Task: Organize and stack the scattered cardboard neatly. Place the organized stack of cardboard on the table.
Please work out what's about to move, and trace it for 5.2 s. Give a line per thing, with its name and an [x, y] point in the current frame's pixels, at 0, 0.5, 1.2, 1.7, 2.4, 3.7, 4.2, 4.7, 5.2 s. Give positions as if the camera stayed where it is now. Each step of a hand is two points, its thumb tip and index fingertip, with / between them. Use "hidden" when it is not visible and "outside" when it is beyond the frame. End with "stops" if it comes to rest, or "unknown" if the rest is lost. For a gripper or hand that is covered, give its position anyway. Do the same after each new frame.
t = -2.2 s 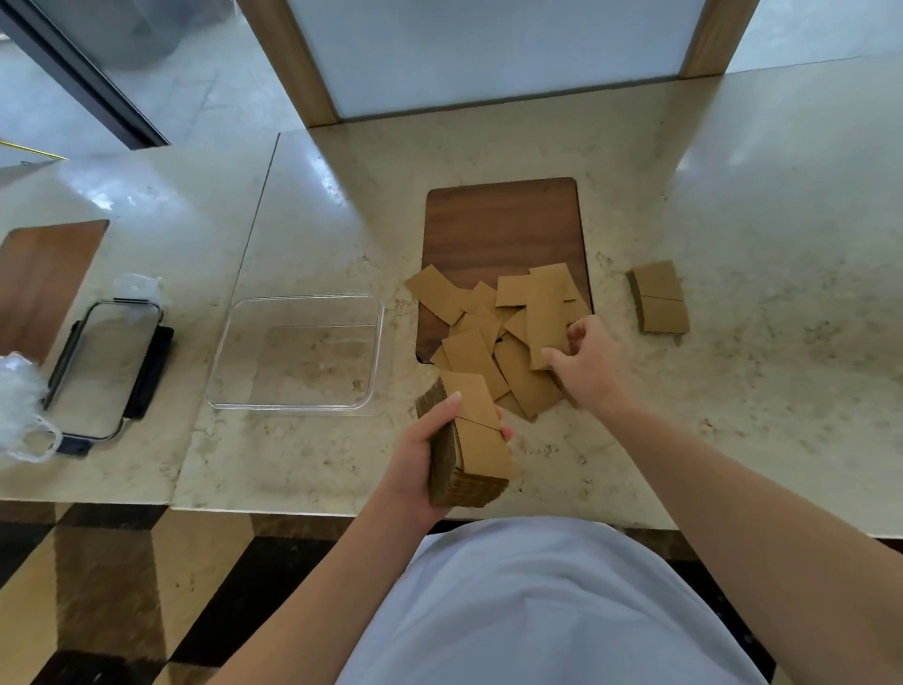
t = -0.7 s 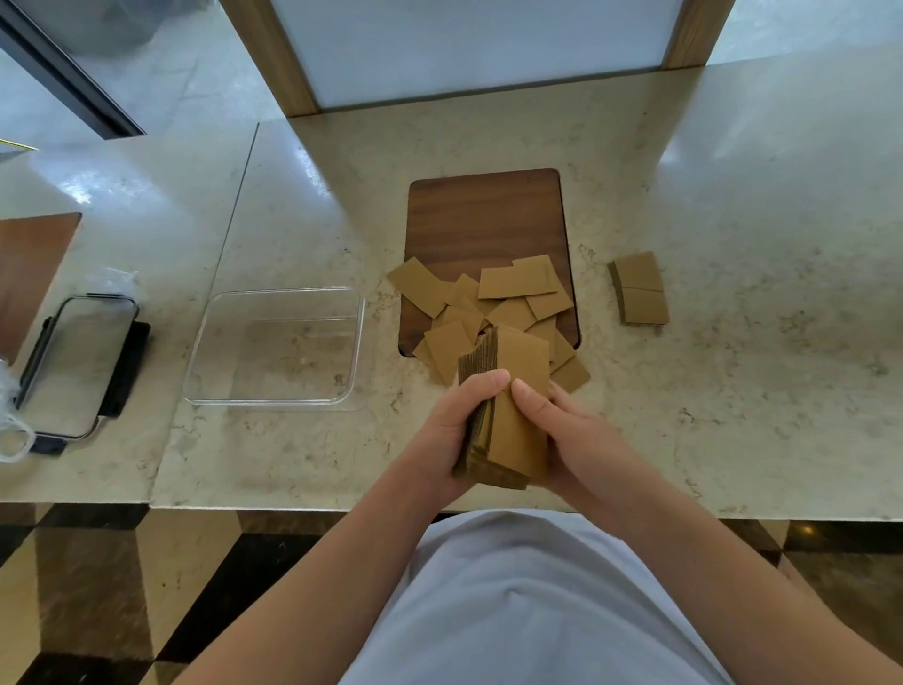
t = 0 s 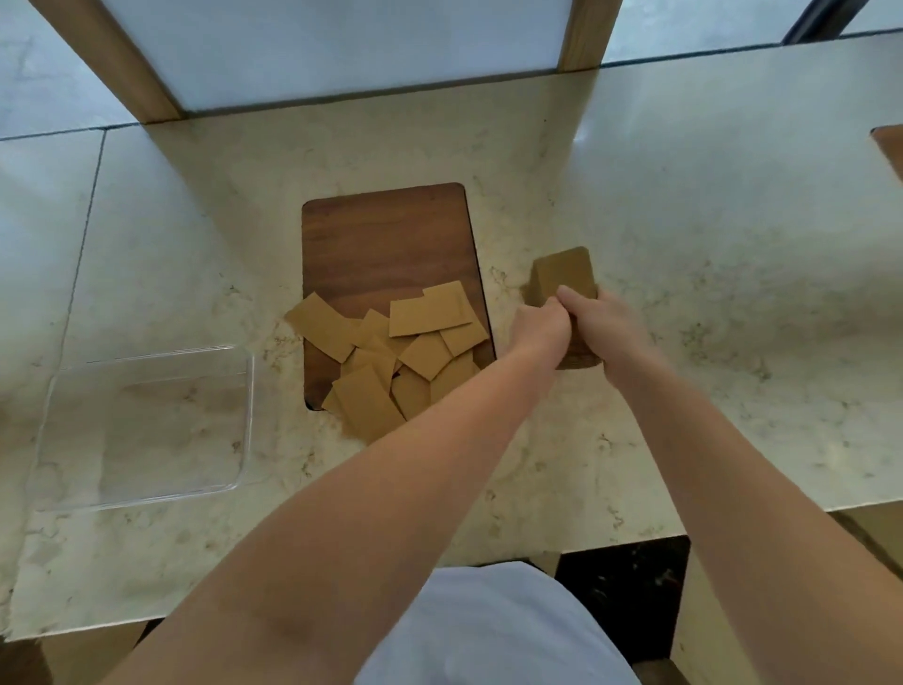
stack of brown cardboard sleeves: hidden hidden hidden hidden [444, 424] [396, 474] [381, 505] [359, 476] [386, 491]
brown cardboard sleeve: hidden hidden hidden hidden hidden [464, 418] [464, 418] [458, 393] [412, 450]
left hand: [550, 299]/[545, 314] [553, 307]/[541, 300] [413, 420]/[419, 429] [404, 457]/[404, 474] [432, 419]/[430, 422] [366, 429]/[417, 433] [337, 427]/[414, 443] [307, 429]/[375, 418] [342, 427]/[387, 435]
right hand: [556, 286]/[558, 294] [557, 289]/[562, 285] [460, 367]/[478, 352] [446, 378]/[467, 354] [450, 424]/[459, 419] [412, 477]/[387, 441] [379, 546]/[369, 522] [454, 417]/[492, 382] [428, 458]/[421, 460]

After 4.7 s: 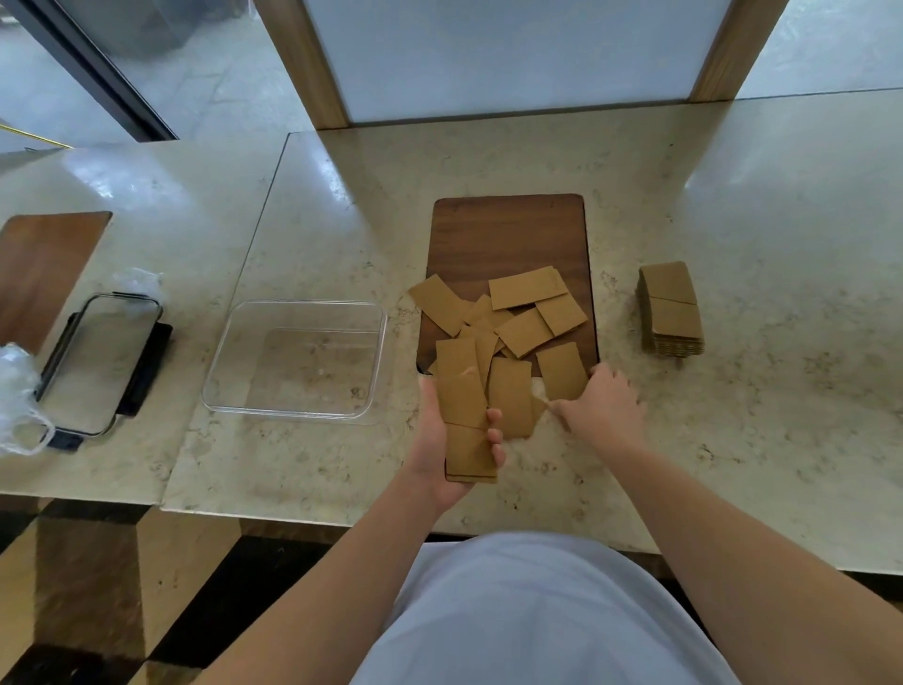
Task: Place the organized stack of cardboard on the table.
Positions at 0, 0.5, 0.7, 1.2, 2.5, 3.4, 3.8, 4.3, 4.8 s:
stack of brown cardboard sleeves: [466, 427] [487, 446] [499, 442] [471, 435] [474, 449] [452, 447] [480, 450] [420, 448] [430, 462]
brown cardboard sleeve: [563, 374] [530, 398] [510, 416] hidden hidden hidden hidden hidden hidden
brown cardboard sleeve: [456, 357] [456, 357] [456, 357] [456, 357] [456, 357] [456, 357] [456, 357] [442, 373] [447, 380]
left hand: [430, 375]/[485, 379] [459, 379]/[493, 398] [501, 379]/[500, 383] [433, 378]/[470, 392] [456, 379]/[473, 390] [426, 383]/[458, 402] [493, 384]/[490, 392] [387, 388]/[425, 393] [417, 408]/[436, 417]
right hand: [551, 400]/[591, 376] [533, 420]/[526, 421] [513, 418]/[517, 425] [495, 391]/[537, 365] [504, 395]/[505, 409] [504, 412]/[498, 418] [471, 445]/[477, 421] [448, 375]/[451, 334] [450, 374]/[464, 353]

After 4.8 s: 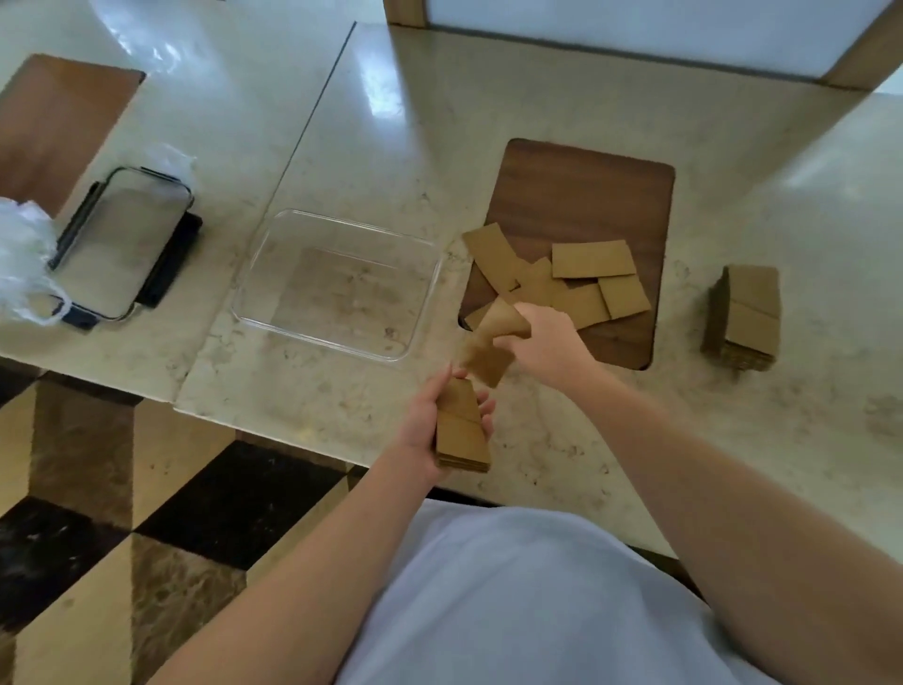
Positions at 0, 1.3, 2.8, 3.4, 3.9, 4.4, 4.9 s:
stack of brown cardboard sleeves: [461, 424] [480, 391] [516, 427] [491, 451] [487, 435] [519, 454] [533, 423]
brown cardboard sleeve: hidden [500, 316] [500, 316] [500, 322] [529, 375] [527, 426] hidden
left hand: [459, 366]/[475, 379] [484, 338]/[494, 338] [546, 423]/[543, 357] [517, 414]/[527, 410] [487, 366]/[524, 399] [515, 363]/[570, 412] [554, 362]/[563, 373]
right hand: [497, 337]/[514, 318] [488, 336]/[528, 303] [512, 336]/[523, 357] [511, 327]/[527, 295] [539, 385]/[540, 385] [573, 426]/[535, 431] [588, 356]/[570, 347]

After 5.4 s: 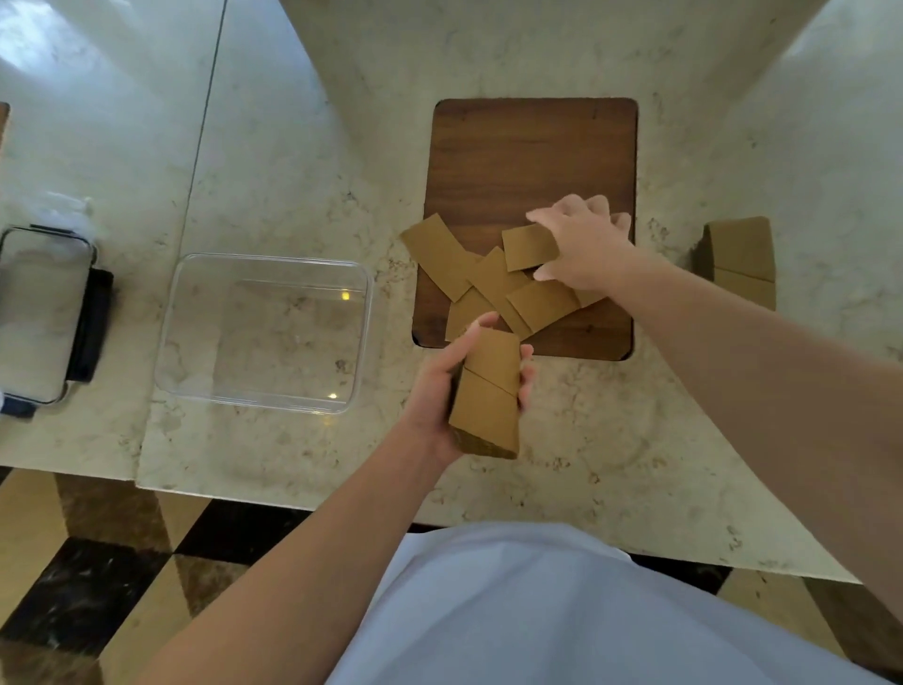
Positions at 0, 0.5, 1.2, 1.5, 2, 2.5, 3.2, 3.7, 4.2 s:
stack of brown cardboard sleeves: [487, 393] [490, 411] [507, 404] [502, 393] [488, 394] [489, 405] [465, 389] [487, 412] [486, 426]
brown cardboard sleeve: [536, 244] [534, 232] [511, 396] hidden hidden hidden hidden hidden hidden
brown cardboard sleeve: [592, 273] [592, 273] [592, 273] [584, 241] [582, 234] [489, 339] hidden hidden hidden
brown cardboard sleeve: [545, 302] [545, 302] [545, 302] [545, 302] [545, 302] [545, 302] [541, 302] [565, 365] [526, 386]
left hand: [493, 329]/[509, 322] [486, 338]/[512, 347] [504, 334]/[520, 332] [489, 323]/[503, 339] [474, 326]/[487, 337] [493, 339]/[486, 350] [466, 347]/[469, 326] [488, 350]/[497, 342] [484, 359]/[500, 361]
right hand: [535, 275]/[533, 216] [539, 252]/[556, 256] [519, 339]/[516, 353] [561, 254]/[618, 239] [577, 249]/[598, 247] [506, 366]/[529, 389] [543, 328]/[540, 274] [533, 339]/[563, 355] [522, 361]/[530, 362]

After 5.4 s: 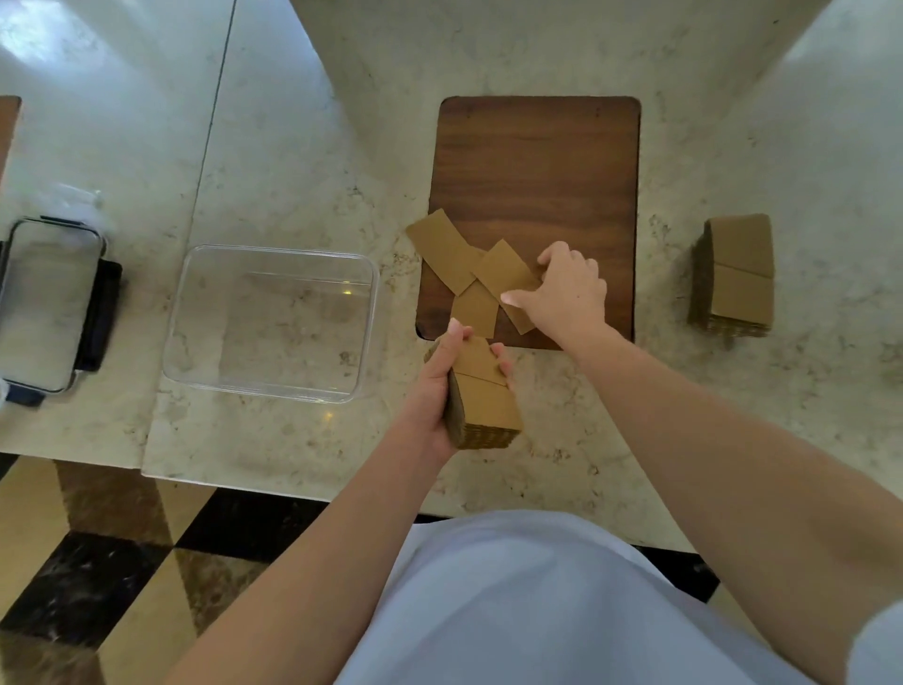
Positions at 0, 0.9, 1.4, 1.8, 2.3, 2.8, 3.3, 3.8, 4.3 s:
stack of brown cardboard sleeves: [478, 393] [461, 395] [436, 372] [454, 390] [474, 409] [487, 420] [501, 450] [469, 438] [448, 411]
brown cardboard sleeve: [509, 281] [469, 367] hidden hidden hidden hidden hidden hidden hidden
brown cardboard sleeve: [444, 250] [444, 250] [439, 243] [479, 269] [473, 347] [512, 334] [499, 337] [515, 353] [436, 368]
left hand: [471, 324]/[483, 338] [469, 354]/[460, 318] [447, 344]/[439, 316] [434, 324]/[453, 335] [468, 341]/[477, 331] [483, 349]/[493, 340] [521, 387]/[524, 373] [472, 373]/[478, 372] [447, 364]/[455, 354]
right hand: [501, 292]/[539, 266] [463, 327]/[484, 338] [446, 274]/[469, 242] [488, 283]/[494, 302] [490, 351]/[477, 342] [525, 319]/[527, 329] [533, 316]/[522, 340] [555, 315]/[554, 315] [471, 406]/[475, 427]

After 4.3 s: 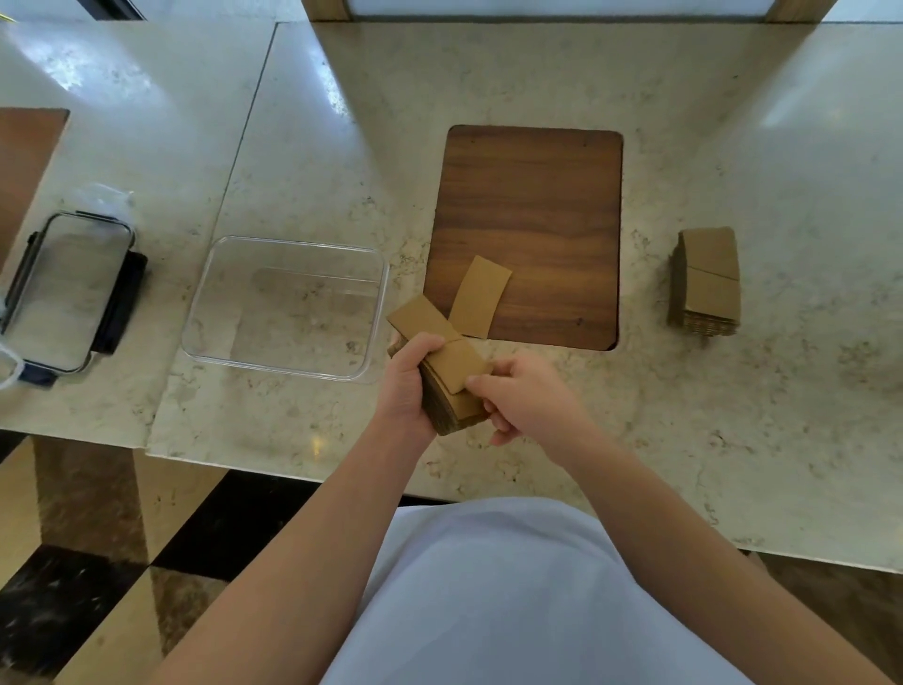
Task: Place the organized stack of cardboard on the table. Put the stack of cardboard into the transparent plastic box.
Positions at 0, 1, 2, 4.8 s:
stack of brown cardboard sleeves: [447, 388] [448, 474] [503, 434] [732, 217]
brown cardboard sleeve: [480, 297] [493, 339] [525, 414] hidden
left hand: [448, 343]/[456, 338] [462, 438]/[480, 416] [540, 403]/[533, 356] unknown
right hand: [469, 380]/[472, 399] [490, 331]/[505, 330] [509, 410]/[531, 355] [744, 214]/[731, 202]

